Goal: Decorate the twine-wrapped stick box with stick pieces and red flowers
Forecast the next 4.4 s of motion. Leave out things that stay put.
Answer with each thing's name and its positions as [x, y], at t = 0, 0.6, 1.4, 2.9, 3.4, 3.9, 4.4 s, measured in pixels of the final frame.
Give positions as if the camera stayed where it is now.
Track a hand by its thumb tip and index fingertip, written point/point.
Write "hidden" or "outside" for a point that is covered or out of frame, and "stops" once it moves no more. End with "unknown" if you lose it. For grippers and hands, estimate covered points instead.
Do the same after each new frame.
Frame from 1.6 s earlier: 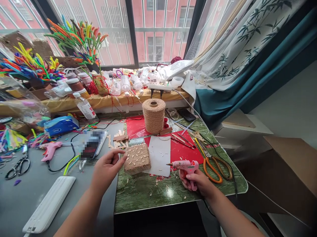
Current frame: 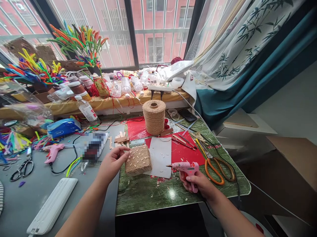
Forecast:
left hand: [129, 153]/[130, 151] [133, 153]/[130, 152] [133, 154]/[132, 153] [134, 154]/[124, 154] [133, 154]/[125, 154] [114, 146]/[116, 146] [115, 150]/[114, 149]

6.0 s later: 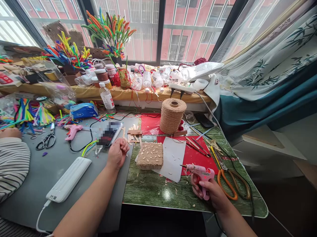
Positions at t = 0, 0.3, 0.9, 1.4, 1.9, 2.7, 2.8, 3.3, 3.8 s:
left hand: [123, 138]/[123, 145] [125, 138]/[126, 138] [131, 143]/[129, 145] [131, 143]/[133, 145] [143, 163]/[147, 150] [145, 159]/[147, 152] [144, 159]/[147, 153] [144, 159]/[147, 152] [149, 167]/[143, 141]

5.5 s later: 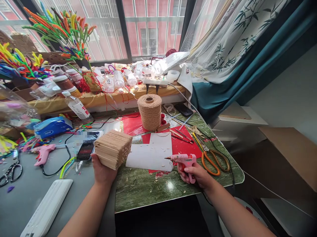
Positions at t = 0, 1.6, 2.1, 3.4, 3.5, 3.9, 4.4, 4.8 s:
twine-wrapped stick box: [113, 149] [110, 149] [121, 152] [121, 151] [120, 151] [123, 151] [124, 150] [115, 147]
pink hot glue gun: [186, 162] [188, 152] [185, 154] stops
left hand: [92, 153]/[105, 141] [91, 152]/[105, 140] [100, 152]/[120, 143] [102, 150]/[118, 142] [102, 150]/[118, 141] [118, 160]/[108, 142] [123, 162]/[108, 144] [106, 156]/[99, 145]
right hand: [184, 170]/[181, 170] [182, 158]/[185, 151] [156, 174]/[152, 169] [174, 137]/[176, 140] [194, 132]/[197, 135] [172, 157]/[167, 158] [169, 165]/[164, 163] [165, 171]/[160, 166]

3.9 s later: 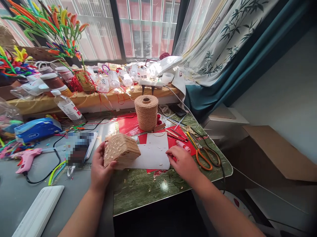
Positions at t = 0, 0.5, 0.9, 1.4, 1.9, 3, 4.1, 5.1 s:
twine-wrapped stick box: [121, 151] [122, 150] [113, 147] [132, 154] stops
left hand: [117, 160]/[105, 143] [122, 162]/[105, 144] [104, 156]/[96, 145] [132, 167]/[120, 146] [132, 168]/[122, 147] [155, 177]/[154, 175] [153, 176]/[152, 177] [153, 175]/[150, 178]
right hand: [170, 155]/[166, 156] [167, 162]/[162, 161] [163, 169]/[159, 164] [149, 175]/[150, 173] [150, 173]/[149, 174] [156, 171]/[156, 172] [153, 173]/[154, 174] [153, 174]/[153, 176]

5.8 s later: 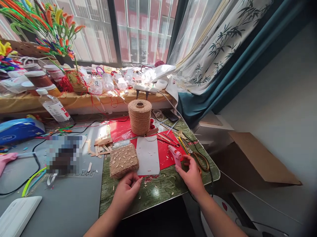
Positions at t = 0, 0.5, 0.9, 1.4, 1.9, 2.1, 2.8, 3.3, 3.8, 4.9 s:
pink hot glue gun: [176, 155] [178, 155] [164, 181] [162, 183] [162, 183] [162, 183] [161, 184] [162, 184] [162, 183] [175, 168]
small wooden stick piece: [141, 178] [142, 180] [144, 177] [144, 176] [144, 177] [144, 177] [143, 177] [144, 177] [144, 177] [120, 178]
left hand: [142, 181]/[138, 187] [144, 181]/[139, 187] [145, 178]/[141, 185] [143, 177]/[140, 184] [143, 177]/[141, 184] [143, 178]/[141, 183] [143, 178]/[141, 183] [143, 178]/[141, 183] [143, 178]/[141, 183] [119, 183]/[117, 186]
right hand: [178, 166]/[184, 157] [175, 161]/[175, 157] [162, 188]/[164, 187] [160, 189]/[164, 190] [158, 187]/[164, 190] [158, 187]/[164, 191] [159, 188]/[164, 191] [159, 188]/[164, 192] [158, 187]/[162, 190] [168, 171]/[166, 171]

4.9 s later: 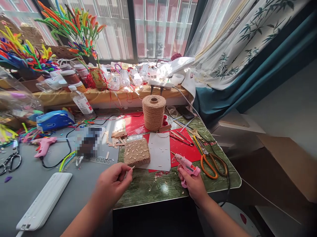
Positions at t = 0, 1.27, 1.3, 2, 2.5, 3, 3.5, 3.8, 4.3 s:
small wooden stick piece: [133, 167] [126, 159] [126, 159] [127, 160] [127, 160] [128, 161] [128, 160] stops
left hand: [132, 171]/[130, 174] [123, 162]/[122, 164] [123, 162]/[122, 164] [124, 165]/[124, 166] [123, 165]/[124, 166] [124, 165]/[125, 163] [126, 161]/[124, 164] [127, 161]/[125, 164] [123, 164]/[125, 159]

